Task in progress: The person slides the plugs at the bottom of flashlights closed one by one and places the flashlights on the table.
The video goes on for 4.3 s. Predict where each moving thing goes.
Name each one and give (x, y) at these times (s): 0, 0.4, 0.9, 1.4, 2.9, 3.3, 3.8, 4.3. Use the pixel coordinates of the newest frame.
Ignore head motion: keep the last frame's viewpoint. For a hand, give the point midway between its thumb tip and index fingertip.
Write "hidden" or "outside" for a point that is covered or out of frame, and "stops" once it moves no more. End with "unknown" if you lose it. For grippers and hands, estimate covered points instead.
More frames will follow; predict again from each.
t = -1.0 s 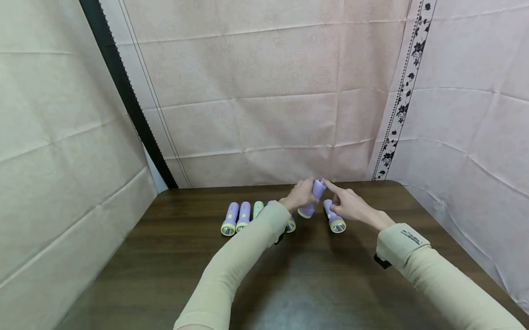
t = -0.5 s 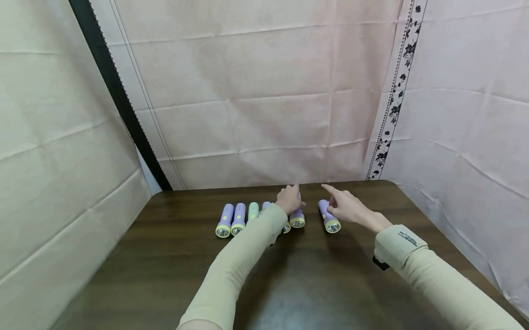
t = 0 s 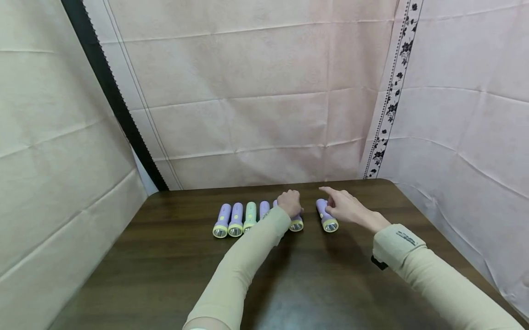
purple flashlight with yellow rim: (326, 215) (326, 215) (328, 217) (324, 206) (317, 194) (317, 197) (313, 208) (310, 216)
left hand: (298, 205) (299, 208) (324, 204) (324, 201) (319, 192) (321, 194) (319, 194) (311, 200)
right hand: (322, 197) (325, 198) (331, 200) (336, 199) (331, 194) (329, 192) (335, 191) (337, 198)

